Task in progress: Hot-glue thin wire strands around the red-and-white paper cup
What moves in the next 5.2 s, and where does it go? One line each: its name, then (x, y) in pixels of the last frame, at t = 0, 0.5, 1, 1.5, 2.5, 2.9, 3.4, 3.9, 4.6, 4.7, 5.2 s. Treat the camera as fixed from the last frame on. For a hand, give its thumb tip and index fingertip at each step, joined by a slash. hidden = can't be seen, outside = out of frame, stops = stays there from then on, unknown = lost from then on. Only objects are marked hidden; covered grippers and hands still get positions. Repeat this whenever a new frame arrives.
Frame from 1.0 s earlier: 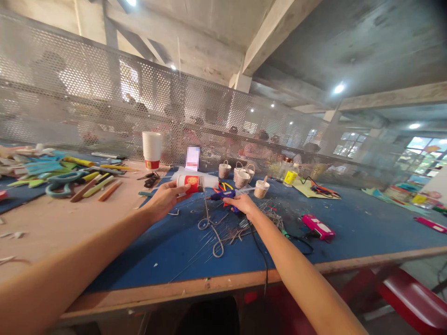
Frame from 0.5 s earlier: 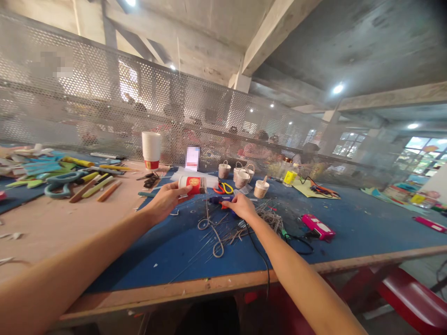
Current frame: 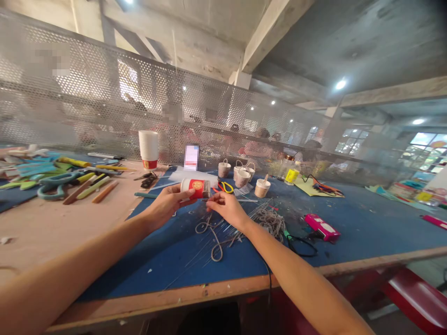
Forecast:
red-and-white paper cup: (195, 189) (200, 194) (203, 198) (204, 199) (204, 199) (204, 199) (203, 199) (204, 199) (204, 202) (204, 202) (206, 196)
left hand: (198, 190)/(199, 188) (203, 196)/(204, 194) (205, 199)/(207, 197) (207, 202)/(209, 200) (206, 202)/(210, 200) (206, 203)/(210, 201) (206, 203)/(210, 201) (206, 204)/(211, 203) (206, 206)/(210, 204) (206, 206)/(211, 204) (205, 202)/(209, 200)
right hand: (205, 202)/(210, 202) (215, 191)/(215, 196) (215, 190)/(214, 194) (215, 190)/(215, 195) (216, 190)/(216, 194) (216, 191)/(216, 196) (216, 192)/(216, 197) (215, 193)/(216, 199) (215, 195)/(218, 198) (215, 195)/(218, 198) (226, 181)/(217, 189)

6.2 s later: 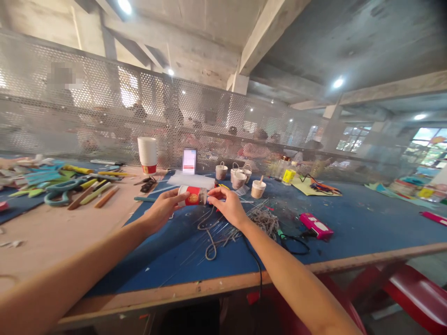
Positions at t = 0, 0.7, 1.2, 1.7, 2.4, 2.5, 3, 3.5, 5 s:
red-and-white paper cup: (193, 195) (181, 192) stops
blue hot glue gun: hidden (220, 204) (223, 181) (219, 181) (210, 197) stops
left hand: (193, 194)/(195, 194) (182, 193)/(183, 192) (175, 192)/(175, 192) (180, 192)/(181, 193) (180, 191)/(179, 194) (180, 192)/(179, 193) (180, 192)/(181, 192) stops
right hand: (207, 199)/(208, 196) (219, 208)/(230, 213) (222, 185)/(226, 191) (214, 191)/(214, 192) (205, 203)/(208, 197) (205, 204)/(209, 199) (204, 204)/(209, 203) (205, 203)/(211, 202) (206, 203)/(213, 201)

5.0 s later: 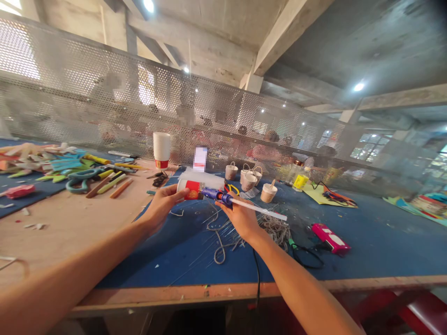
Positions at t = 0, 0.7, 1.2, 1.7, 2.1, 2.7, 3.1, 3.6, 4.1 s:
blue hot glue gun: (220, 197) (221, 197) (222, 197) (224, 196) (225, 193) (232, 189) (230, 194) (229, 201) hidden
right hand: (216, 203)/(223, 202) (217, 202)/(224, 199) (219, 201)/(224, 200) (219, 200)/(225, 198) (221, 198)/(225, 194) (228, 196)/(229, 198) (229, 199)/(234, 203) (232, 201)/(238, 203) (209, 205)/(212, 205)

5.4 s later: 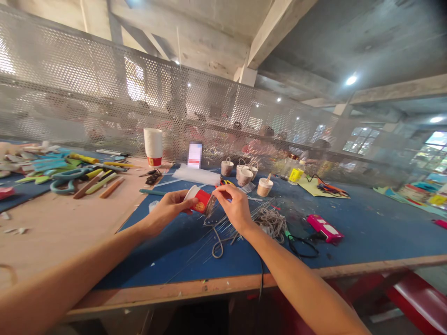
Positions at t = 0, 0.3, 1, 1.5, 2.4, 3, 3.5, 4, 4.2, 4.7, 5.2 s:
red-and-white paper cup: (200, 200) (200, 200) (200, 201) (200, 200) (201, 202) (202, 200) (198, 192) (194, 193) (193, 192) (188, 189) (187, 189)
left hand: (200, 199)/(203, 202) (200, 200)/(202, 202) (201, 201)/(204, 203) (201, 202)/(203, 204) (201, 204)/(205, 206) (201, 203)/(204, 205) (194, 195)/(199, 192) (192, 192)/(196, 192) (192, 192)/(195, 191) (189, 189)/(191, 190) (188, 191)/(189, 191)
right hand: (215, 191)/(214, 194) (215, 192)/(214, 195) (215, 192)/(214, 196) (215, 192)/(214, 196) (214, 195)/(215, 200) (215, 192)/(213, 198) (205, 203)/(208, 187) (205, 206)/(209, 186) (208, 202)/(211, 193) (222, 195)/(222, 197) (228, 201)/(237, 208)

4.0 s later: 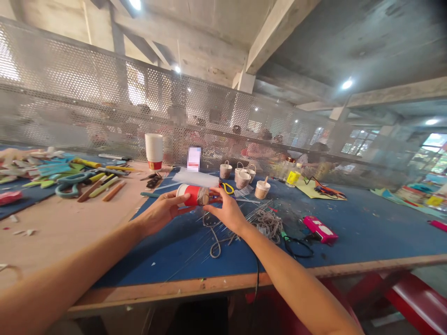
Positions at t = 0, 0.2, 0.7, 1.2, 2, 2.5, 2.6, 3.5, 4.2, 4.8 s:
blue hot glue gun: hidden hidden (220, 198) (226, 199) (227, 177) (225, 189) (224, 190) (222, 194) stops
right hand: (203, 208)/(208, 189) (207, 204)/(210, 195) (220, 198)/(221, 199) (226, 204)/(235, 210) (226, 183)/(227, 187) (221, 195)/(221, 194) (220, 197)/(219, 195) stops

